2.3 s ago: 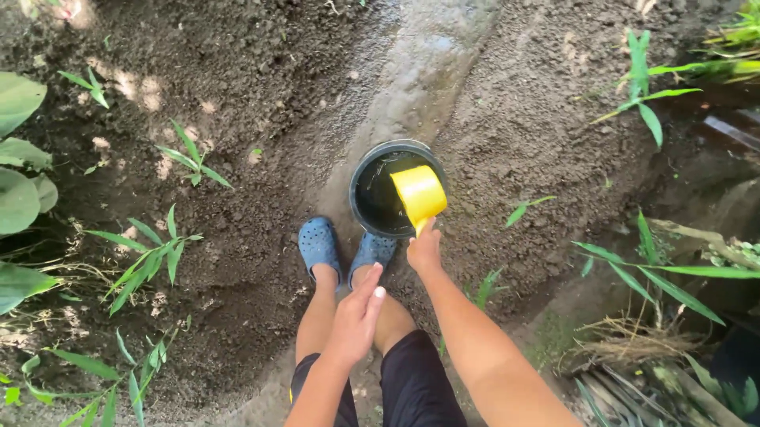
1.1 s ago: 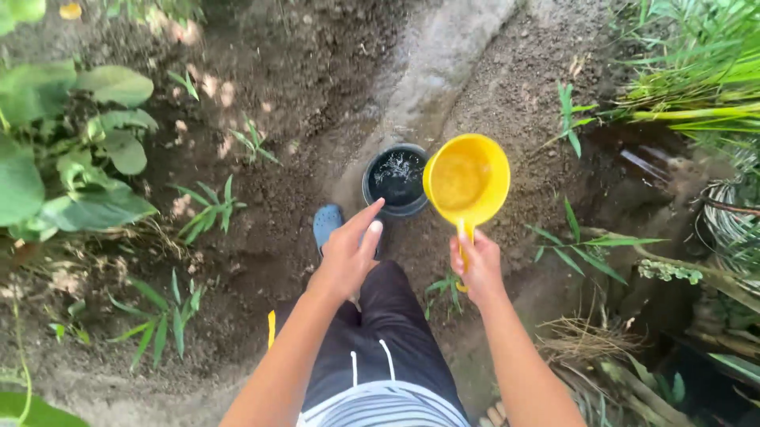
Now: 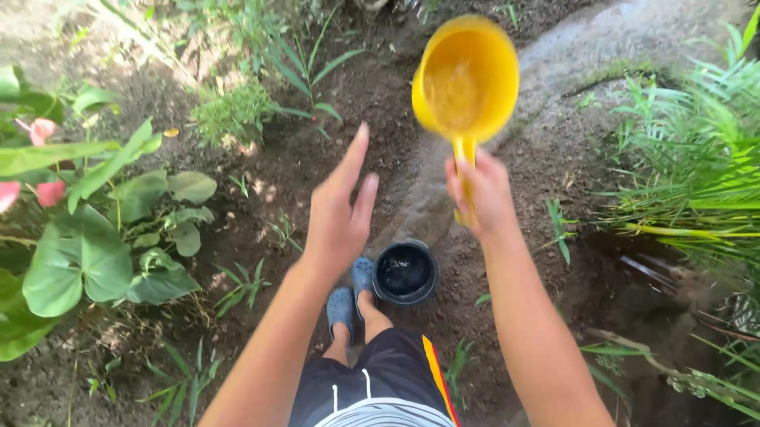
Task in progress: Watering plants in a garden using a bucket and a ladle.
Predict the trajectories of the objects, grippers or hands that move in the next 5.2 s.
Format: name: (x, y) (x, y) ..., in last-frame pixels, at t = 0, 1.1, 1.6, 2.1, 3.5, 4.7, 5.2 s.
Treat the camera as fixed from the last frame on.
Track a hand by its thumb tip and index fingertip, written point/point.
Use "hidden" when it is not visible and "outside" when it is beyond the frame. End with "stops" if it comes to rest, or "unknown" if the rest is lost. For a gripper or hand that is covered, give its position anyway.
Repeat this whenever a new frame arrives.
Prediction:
yellow plastic ladle: (465, 83) (481, 52) (475, 249) (468, 98) (409, 249) outside outside
left hand: (375, 181)/(362, 129) (415, 247)/(405, 195) (402, 276)/(392, 229) (394, 287)/(381, 238) (355, 283)/(364, 266) outside outside
right hand: (459, 156)/(454, 155) (480, 120)/(475, 111) (485, 277)/(481, 265) (462, 125)/(464, 103) (406, 319)/(404, 299) (590, 46)/(582, 42) outside

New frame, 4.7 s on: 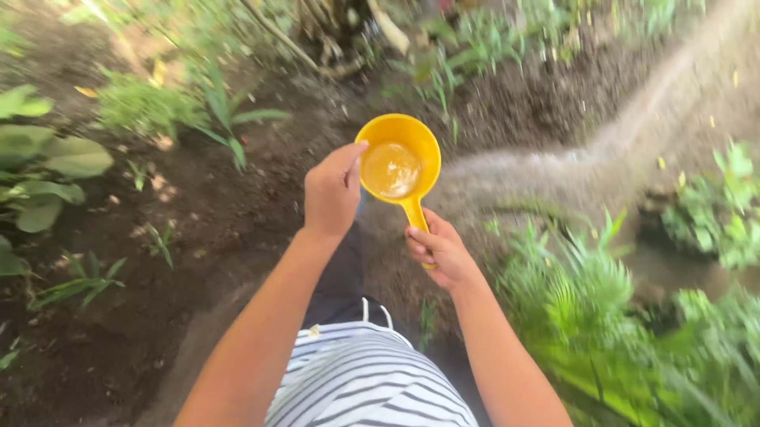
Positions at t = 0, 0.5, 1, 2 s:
yellow plastic ladle: (398, 161) (334, 78) (358, 124) (274, 171)
left hand: (356, 160)/(361, 144) (289, 85)/(279, 62) (323, 110)/(319, 97) (290, 203)/(268, 189)
right hand: (412, 232)/(411, 223) (382, 137)/(378, 136) (388, 120)/(384, 131) (348, 176)/(341, 173)

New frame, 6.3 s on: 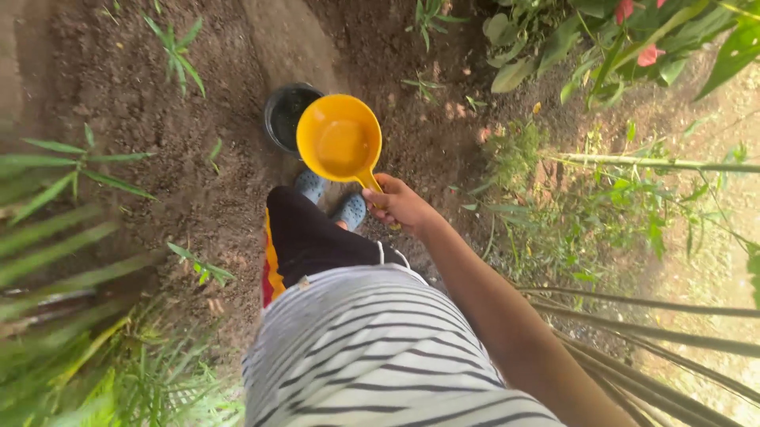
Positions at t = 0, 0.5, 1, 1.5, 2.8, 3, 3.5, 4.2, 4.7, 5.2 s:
yellow plastic ladle: (340, 140) (343, 137) (329, 120) (328, 102) (448, 169) (455, 187) (471, 206) (474, 199) (464, 252) (444, 264)
right hand: (365, 192)/(368, 192) (363, 185)/(366, 185) (347, 153)/(348, 153) (346, 136)/(345, 117) (425, 194)/(422, 196) (436, 206)/(435, 206) (454, 229)/(451, 227) (452, 229)/(451, 223) (439, 279)/(436, 280) (426, 277)/(425, 276)

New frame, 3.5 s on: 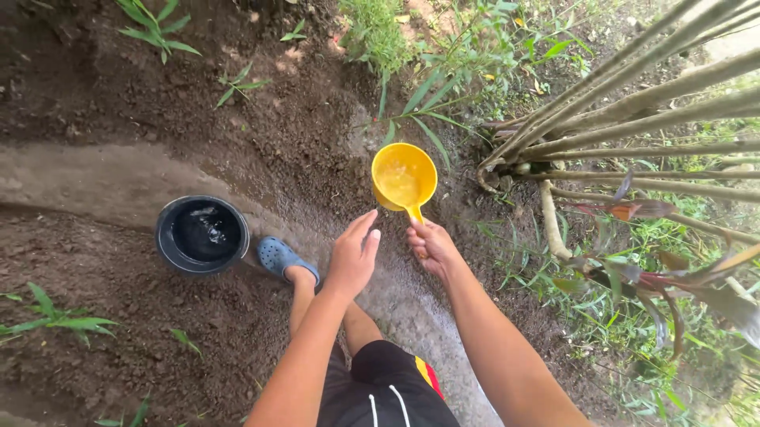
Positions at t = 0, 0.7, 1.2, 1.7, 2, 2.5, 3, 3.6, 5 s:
yellow plastic ladle: (404, 179) (397, 177) (443, 229) (444, 232) (452, 229) (463, 250) (449, 232) (465, 271) (505, 289)
left hand: (375, 232)/(374, 212) (386, 226)/(379, 196) (384, 226)/(379, 193) (421, 282)/(420, 254) (428, 286)/(428, 258) (430, 289)/(431, 263) (431, 293)/(432, 266) (467, 324)/(469, 297) (495, 344)/(499, 318)
right hand: (413, 217)/(410, 217) (411, 224)/(405, 220) (451, 278)/(449, 281) (444, 260)/(443, 260) (454, 266)/(450, 263) (468, 292)/(460, 285) (447, 266)/(446, 266) (465, 297)/(460, 296) (502, 324)/(493, 317)

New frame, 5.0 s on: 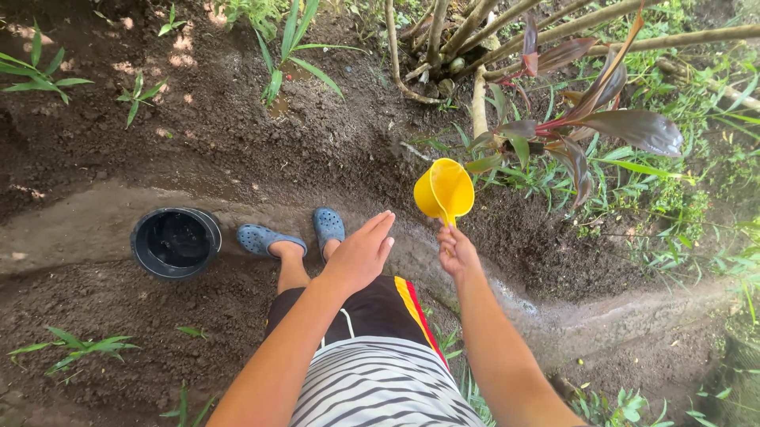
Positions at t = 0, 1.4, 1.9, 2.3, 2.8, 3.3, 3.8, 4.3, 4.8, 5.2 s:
yellow plastic ladle: (444, 191) (424, 168) (430, 104) (420, 170) (403, 101) (416, 172) (395, 104) (410, 176) (391, 121) (305, 117)
left hand: (390, 241)/(391, 217) (362, 238)/(361, 210) (360, 238)/(358, 210) (346, 238)/(343, 210) (339, 241)/(335, 212) (329, 243)/(325, 215) (325, 247)/(320, 219) (304, 249)/(300, 222) (285, 255)/(279, 227) (221, 265)/(214, 239)
right hand: (450, 225)/(441, 221) (427, 176)/(425, 172) (437, 141)/(433, 137) (427, 186)/(425, 183) (409, 127)/(409, 119) (430, 188)/(425, 179) (406, 129)/(404, 119) (432, 186)/(426, 183) (402, 122)/(399, 117) (328, 166)/(324, 155)

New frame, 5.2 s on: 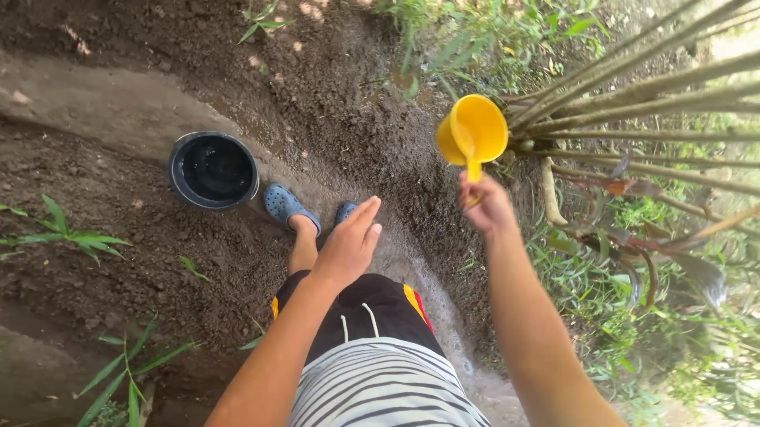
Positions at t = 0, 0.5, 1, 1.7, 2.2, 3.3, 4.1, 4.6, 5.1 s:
yellow plastic ladle: (473, 133) (255, 164) (217, 166) (267, 123) (411, 55) (469, 70) (442, 127) (443, 48) (450, 146)
left hand: (377, 227)/(376, 200) (238, 206)/(233, 188) (224, 201)/(215, 187) (265, 178)/(261, 160) (346, 176)/(343, 147) (429, 206)/(430, 171) (386, 206)/(383, 180) (362, 201)/(356, 173) (353, 216)/(347, 190)
right hand: (469, 182)/(465, 170) (297, 192)/(286, 175) (252, 183)/(242, 171) (305, 168)/(300, 168) (412, 105)/(413, 95) (476, 113)/(474, 107) (452, 149)/(456, 152) (466, 98)/(459, 99) (467, 165)/(465, 164)

